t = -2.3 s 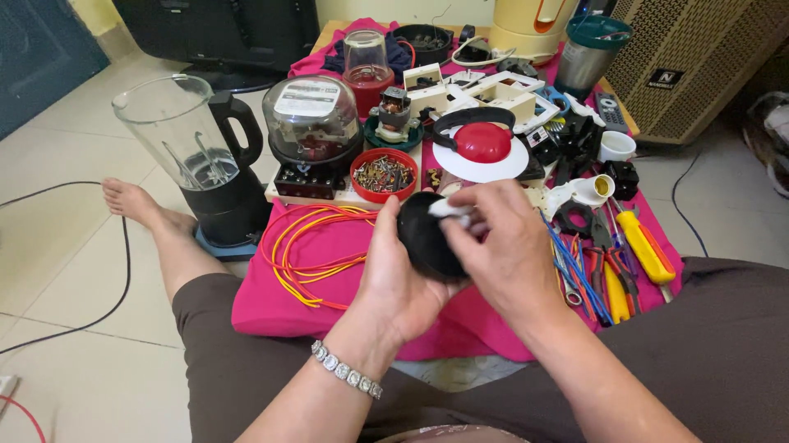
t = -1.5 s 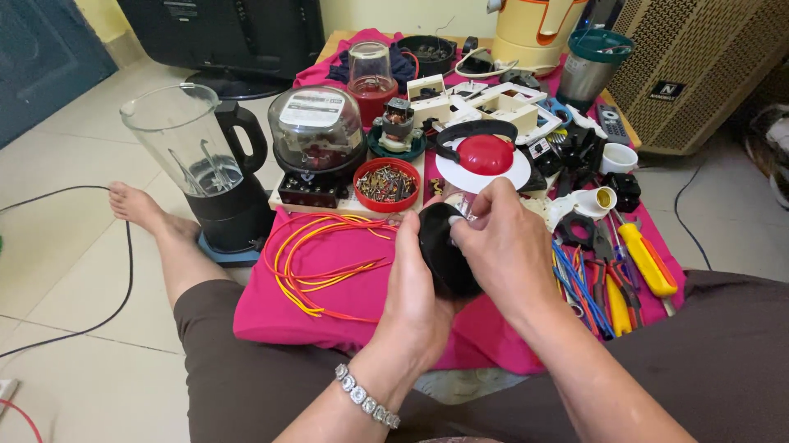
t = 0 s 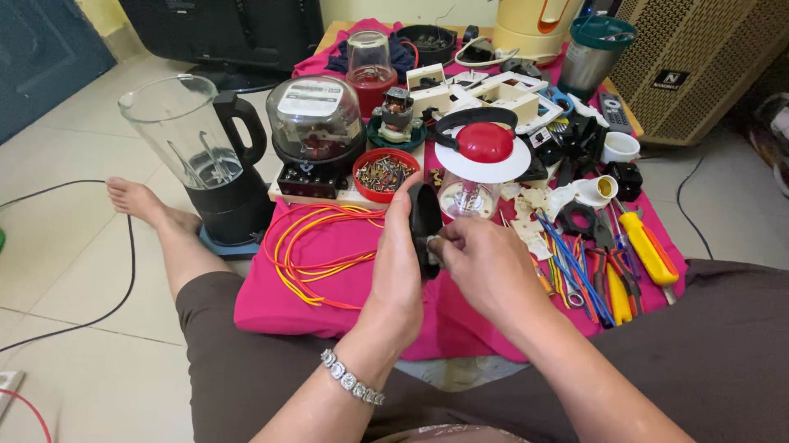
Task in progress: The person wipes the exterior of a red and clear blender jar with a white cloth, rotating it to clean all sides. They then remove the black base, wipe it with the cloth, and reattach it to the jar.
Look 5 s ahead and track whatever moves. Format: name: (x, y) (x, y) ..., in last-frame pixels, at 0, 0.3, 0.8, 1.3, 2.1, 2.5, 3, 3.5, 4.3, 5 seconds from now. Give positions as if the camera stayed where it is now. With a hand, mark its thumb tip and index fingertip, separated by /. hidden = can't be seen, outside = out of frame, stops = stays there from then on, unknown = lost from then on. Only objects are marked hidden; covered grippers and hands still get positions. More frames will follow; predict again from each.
round black base cap: (424, 229) (420, 216) (406, 213) (413, 219) (419, 224) (415, 233) (393, 219) (393, 216) (421, 224) (386, 206)
small white wiping cloth: (433, 251) (420, 268) (402, 231) (403, 226) (438, 196) (407, 210) (408, 234) (419, 214) (422, 168) (441, 205)
left hand: (402, 190)/(419, 165) (387, 192)/(424, 168) (355, 179)/(401, 181) (360, 182)/(414, 181) (391, 175)/(412, 184) (366, 178)/(447, 198) (344, 180)/(400, 180) (339, 178)/(394, 176) (389, 179)/(429, 181) (325, 170)/(387, 160)
right hand: (441, 249)/(440, 244) (422, 253)/(417, 265) (410, 246)/(406, 233) (412, 236)/(404, 220) (450, 198)/(447, 173) (410, 221)/(402, 206) (413, 244)/(404, 233) (420, 224)/(417, 208) (433, 166)/(423, 156) (440, 212)/(436, 193)

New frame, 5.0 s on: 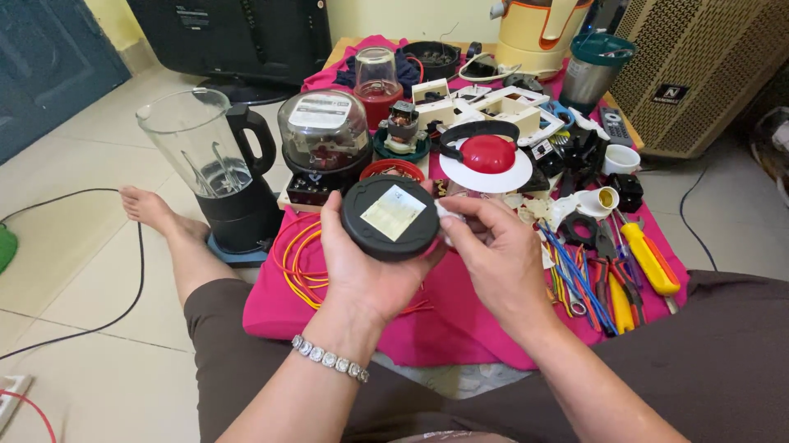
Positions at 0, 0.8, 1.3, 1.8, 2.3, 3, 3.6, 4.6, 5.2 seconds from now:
round black base cap: (391, 217) (423, 253) (402, 234) (401, 233) (400, 238) (454, 263) (460, 251) (541, 223) (470, 220)
small white wiping cloth: (445, 215) (397, 197) (416, 231) (414, 227) (423, 231) (567, 208) hidden hidden hidden
red and clear lantern-like jar: (481, 187) (481, 187) (481, 187) (481, 187) (481, 187) (481, 187) (481, 187) (529, 156) (458, 192)
left hand: (333, 182)/(392, 172) (353, 187)/(427, 198) (352, 182)/(393, 189) (356, 185)/(399, 189) (353, 194)/(396, 193) (420, 215)/(449, 231) (424, 209)/(449, 222) (494, 184)/(428, 160) (383, 155)/(423, 194)
right hand: (444, 223)/(440, 204) (407, 192)/(397, 182) (428, 240)/(420, 230) (428, 242)/(417, 233) (433, 244)/(423, 237) (544, 211)/(558, 186) (466, 257)/(474, 212) (550, 221)/(543, 189) (456, 242)/(488, 172)

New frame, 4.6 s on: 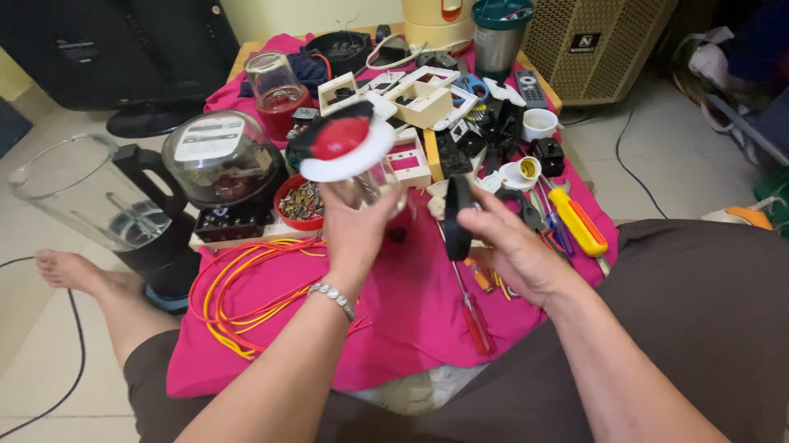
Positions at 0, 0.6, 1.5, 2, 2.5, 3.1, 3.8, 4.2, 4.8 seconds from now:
round black base cap: (457, 218) (374, 235) (379, 238) (372, 242) (371, 243) (373, 240) (375, 246) stops
red and clear lantern-like jar: (362, 180) (280, 236) (286, 226) (289, 234) (290, 236) (284, 227) (284, 225) (289, 221) (284, 217)
left hand: (405, 185)/(338, 170) (241, 192)/(324, 213) (269, 183)/(284, 208) (272, 198)/(288, 219) (272, 201)/(290, 225) (260, 189)/(278, 203) (273, 194)/(279, 202) (280, 197)/(284, 204) (276, 194)/(275, 197)
right hand: (461, 217)/(458, 179) (357, 265)/(388, 176) (373, 209)/(381, 198) (352, 259)/(386, 184) (378, 197)/(384, 195) (340, 248)/(377, 189) (408, 206)/(377, 267) (406, 191)/(372, 256) (412, 187)/(369, 217)

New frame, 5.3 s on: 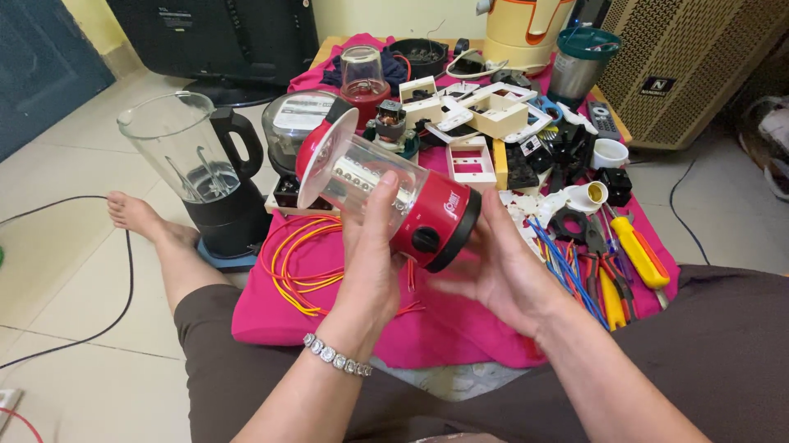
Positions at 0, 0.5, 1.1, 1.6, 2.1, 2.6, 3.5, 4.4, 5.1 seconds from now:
round black base cap: (456, 230) (464, 245) (474, 259) (469, 261) (474, 269) (464, 280) (475, 268) (442, 239) (538, 247)
red and clear lantern-like jar: (383, 188) (392, 192) (402, 183) (403, 181) (412, 183) (412, 188) (423, 170) (425, 156) (512, 152)
left hand: (388, 184)/(385, 171) (403, 194)/(385, 174) (427, 194)/(391, 157) (415, 162)/(370, 120) (446, 173)/(387, 123) (442, 179)/(381, 127) (466, 208)/(407, 147) (385, 132)/(423, 136) (469, 163)/(495, 160)
right hand: (497, 190)/(433, 199) (494, 192)/(428, 238) (502, 190)/(431, 199) (521, 190)/(434, 186) (516, 199)/(439, 189) (498, 201)/(429, 210) (514, 198)/(453, 186) (491, 199)/(449, 197) (532, 226)/(470, 218)

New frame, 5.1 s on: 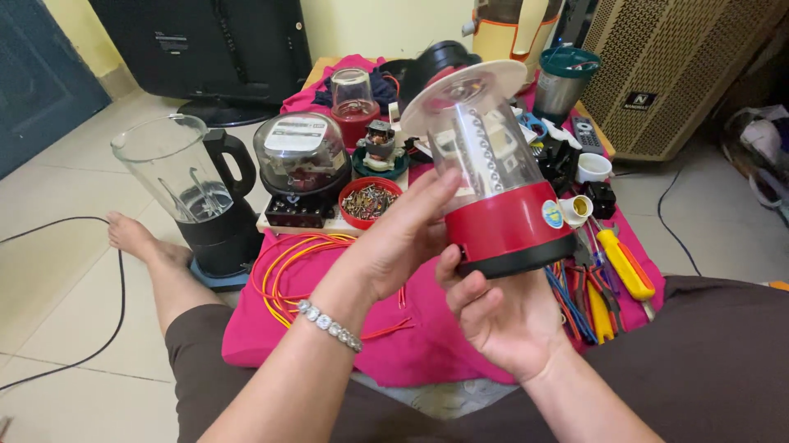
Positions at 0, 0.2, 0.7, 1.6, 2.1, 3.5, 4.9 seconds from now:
round black base cap: (518, 258) (518, 260) (512, 241) (453, 212) (387, 100) hidden hidden
red and clear lantern-like jar: (489, 167) (493, 171) (487, 162) (422, 142) (339, 49) (316, 101) (307, 98)
left hand: (447, 179)/(474, 175) (459, 180)/(481, 186) (447, 179)/(462, 168) (441, 126)/(417, 139) (356, 37)/(330, 45) (331, 107)/(314, 99) (376, 257)/(354, 220)
right hand: (512, 238)/(452, 232) (494, 249)/(462, 240) (548, 208)/(462, 218) (459, 177)/(466, 151) (433, 117)/(435, 116) (409, 108)/(407, 112) (416, 224)/(409, 225)

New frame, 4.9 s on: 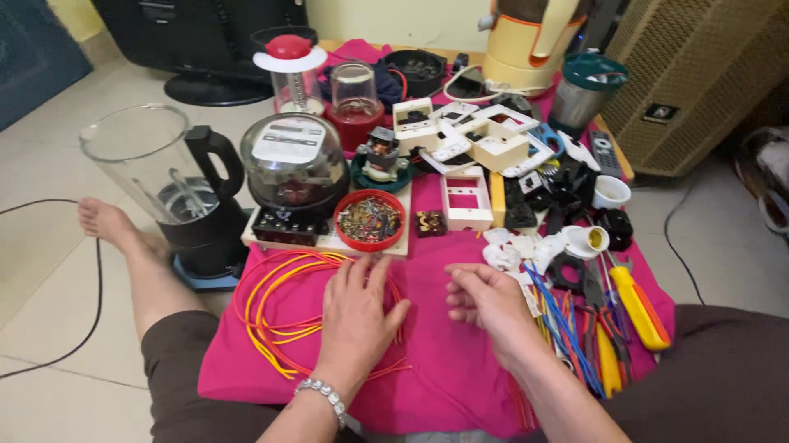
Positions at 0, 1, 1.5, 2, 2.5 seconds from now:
small dark electrical block with brass contacts: (429, 223) (429, 223) (465, 257) (488, 298) (500, 350)
left hand: (404, 304)/(384, 256) (417, 309)/(396, 271) (421, 317)/(405, 280) (422, 318)/(405, 282) (436, 328)/(425, 295)
right hand: (458, 275)/(448, 272) (447, 240)/(447, 236) (463, 261)/(465, 242) (471, 306)/(481, 291) (537, 300)/(534, 275)

